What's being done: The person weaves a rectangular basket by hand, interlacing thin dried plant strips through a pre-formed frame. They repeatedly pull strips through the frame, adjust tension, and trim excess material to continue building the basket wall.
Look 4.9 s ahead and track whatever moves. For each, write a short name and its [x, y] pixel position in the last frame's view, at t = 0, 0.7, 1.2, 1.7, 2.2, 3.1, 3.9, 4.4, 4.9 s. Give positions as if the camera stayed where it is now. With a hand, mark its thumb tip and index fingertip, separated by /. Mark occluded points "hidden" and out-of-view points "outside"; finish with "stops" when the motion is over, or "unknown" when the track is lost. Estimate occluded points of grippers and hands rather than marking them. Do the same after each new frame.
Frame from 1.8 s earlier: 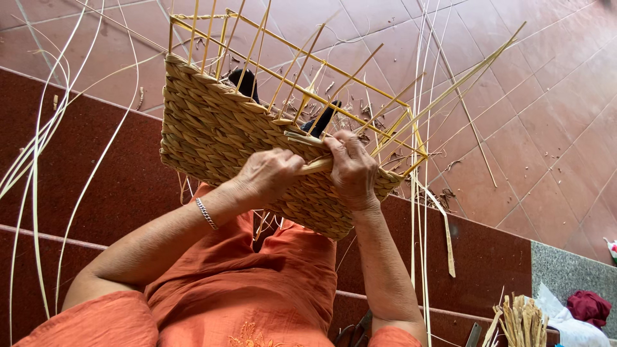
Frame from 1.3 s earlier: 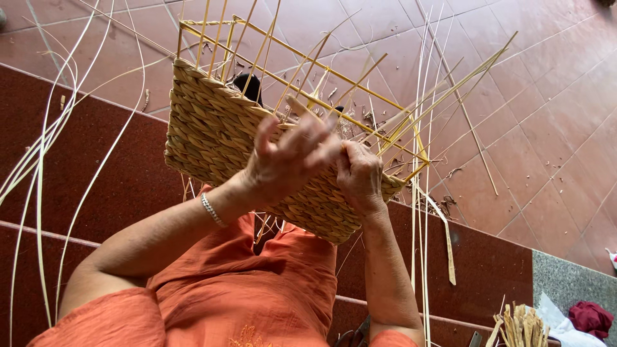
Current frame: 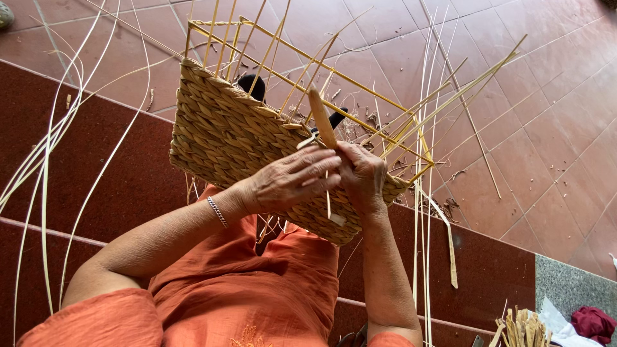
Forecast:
short dried plant strip: [322, 120] [298, 118] [289, 142] [306, 143] [307, 141] [319, 153] [327, 157] [302, 144] [284, 133]
left hand: [318, 190]/[338, 178] [319, 178]/[336, 166] [302, 150]/[302, 141] [294, 141]/[295, 124] [284, 134]/[283, 134] [311, 159]/[309, 162] [325, 156]/[324, 152] [284, 134]/[276, 132] [319, 169]/[309, 134]

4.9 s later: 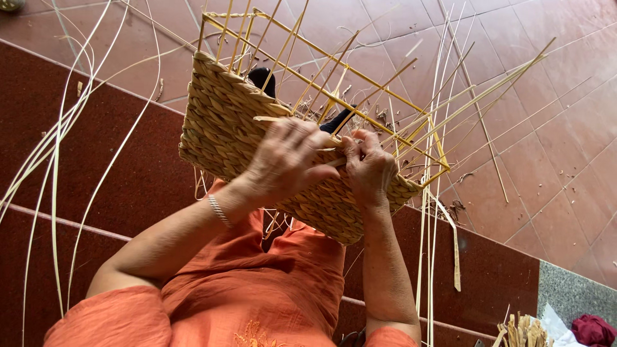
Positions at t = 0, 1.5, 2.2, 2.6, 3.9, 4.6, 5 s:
rectangular woven basket on yellow frame: [291, 147] [292, 146] [294, 148] [292, 143] hidden hidden [286, 128]
tied bundle of dried plant strips: hidden hidden hidden hidden outside outside [515, 318]
short dried plant strip: [294, 128] hidden [309, 164] stops
left hand: [327, 166]/[318, 130] [338, 135]/[341, 120] [321, 134]/[312, 127] [320, 127]/[312, 118] unknown
right hand: [345, 137]/[353, 136] [343, 142]/[344, 135] [337, 143]/[332, 137] [425, 188]/[430, 186] [386, 304]/[383, 299] outside [453, 306]/[482, 301]

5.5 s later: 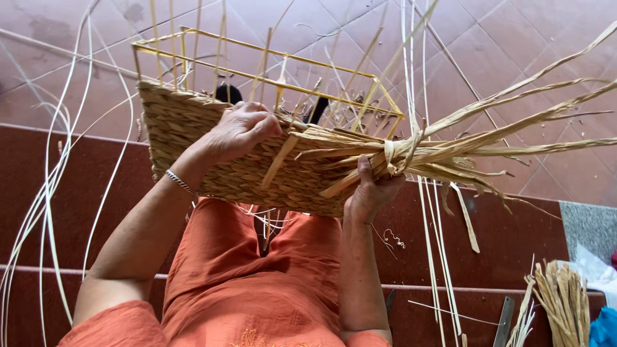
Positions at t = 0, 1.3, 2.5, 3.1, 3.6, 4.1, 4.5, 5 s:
tied bundle of dried plant strips: [415, 156] [488, 205] [439, 256] stops
short dried plant strip: [280, 161] [280, 161] [280, 161] [275, 154] [276, 154] [277, 153] [278, 156] [294, 138]
long dried plant strip: hidden [349, 166] [291, 157] [143, 178] [224, 118] [228, 118] [230, 120] [238, 121]
left hand: [275, 129]/[278, 135] [263, 150]/[260, 147] [264, 147]/[263, 143] outside [294, 118]/[291, 115] [301, 128]/[303, 115] [307, 124]/[298, 119] [301, 154]/[290, 141]
right hand: [363, 159]/[393, 157] [493, 201]/[504, 194] [301, 134]/[304, 117] [302, 123]/[304, 120] [309, 129]/[312, 126] [312, 129]/[317, 129] [310, 134]/[317, 131] [308, 118]/[312, 109]

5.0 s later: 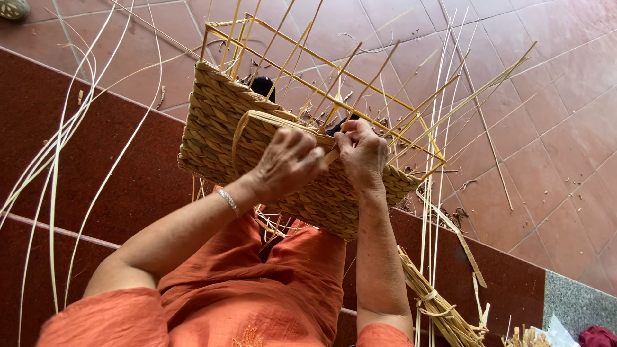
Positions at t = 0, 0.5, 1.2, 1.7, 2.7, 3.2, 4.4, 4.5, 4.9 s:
short dried plant strip: [330, 157] [315, 147] [334, 97] [340, 111] hidden hidden hidden hidden hidden
long dried plant strip: [270, 119] [256, 117] [256, 116] [253, 127] [308, 135] [285, 149] [257, 110] [258, 127] [222, 111]
left hand: [324, 168]/[318, 153] [297, 144]/[296, 141] [329, 126]/[317, 124] [329, 125]/[336, 112] [289, 130]/[286, 128] [264, 164]/[262, 167] [329, 103]/[326, 105] [317, 104]/[315, 111] [284, 130]/[299, 109]
right hand: [339, 134]/[345, 126] [329, 132]/[327, 127] [339, 127]/[344, 117] [331, 129]/[333, 129] [326, 123]/[334, 118] [327, 125]/[343, 116] [324, 123]/[329, 118] [335, 122]/[341, 120] [311, 120]/[309, 121]

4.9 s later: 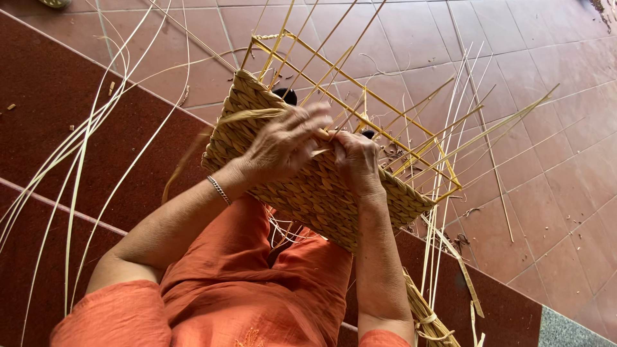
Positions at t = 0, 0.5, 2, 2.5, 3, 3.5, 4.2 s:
long dried plant strip: [246, 116] [259, 109] [222, 143] [240, 135] [274, 137] [274, 137] [276, 125]
left hand: [306, 141]/[322, 122] [249, 99]/[247, 97] [346, 124]/[345, 121] [317, 116]/[322, 98] [266, 64]/[259, 76] [246, 74]/[247, 85] [318, 123]/[308, 119]
right hand: [330, 134]/[328, 134] [337, 125]/[341, 136] [332, 140]/[336, 130] [334, 123]/[335, 124] [370, 156]/[373, 142] [419, 205]/[421, 198] [417, 201]/[409, 196]

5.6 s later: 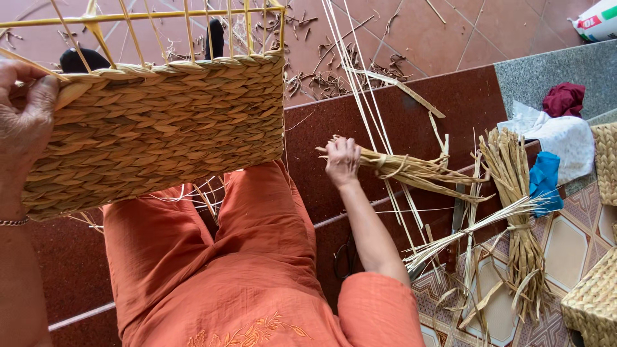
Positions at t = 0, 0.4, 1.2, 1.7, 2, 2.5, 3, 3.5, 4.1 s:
rectangular woven basket on yellow frame: [154, 111] [156, 112] [151, 112] [151, 113] [150, 112] [152, 111] [134, 110] [160, 93] [158, 90]
tied bundle of dried plant strips: [405, 169] [373, 181] [373, 181] [370, 179] [369, 183] [369, 187] [357, 185] stops
long dried plant strip: [34, 66] [25, 64] [25, 70] [25, 69] [20, 68] [23, 67] [83, 75] [84, 98] [86, 124]
long dried plant strip: hidden hidden hidden hidden [411, 175] [421, 182] [382, 145] [132, 96] [100, 140]
left hand: [51, 83]/[47, 83] [50, 84]/[46, 86] [37, 90]/[41, 90] [39, 90]/[41, 89] [35, 91]/[34, 87] [34, 89]/[34, 87] [56, 69]/[50, 69] [104, 73]/[111, 67] outside
right hand: [331, 143]/[328, 147] [294, 172]/[294, 171] [370, 159]/[370, 164] [360, 164]/[357, 165] [359, 173]/[358, 175] [389, 183]/[385, 188] [412, 164]/[409, 157] [166, 110]/[164, 104] [136, 51]/[141, 48]

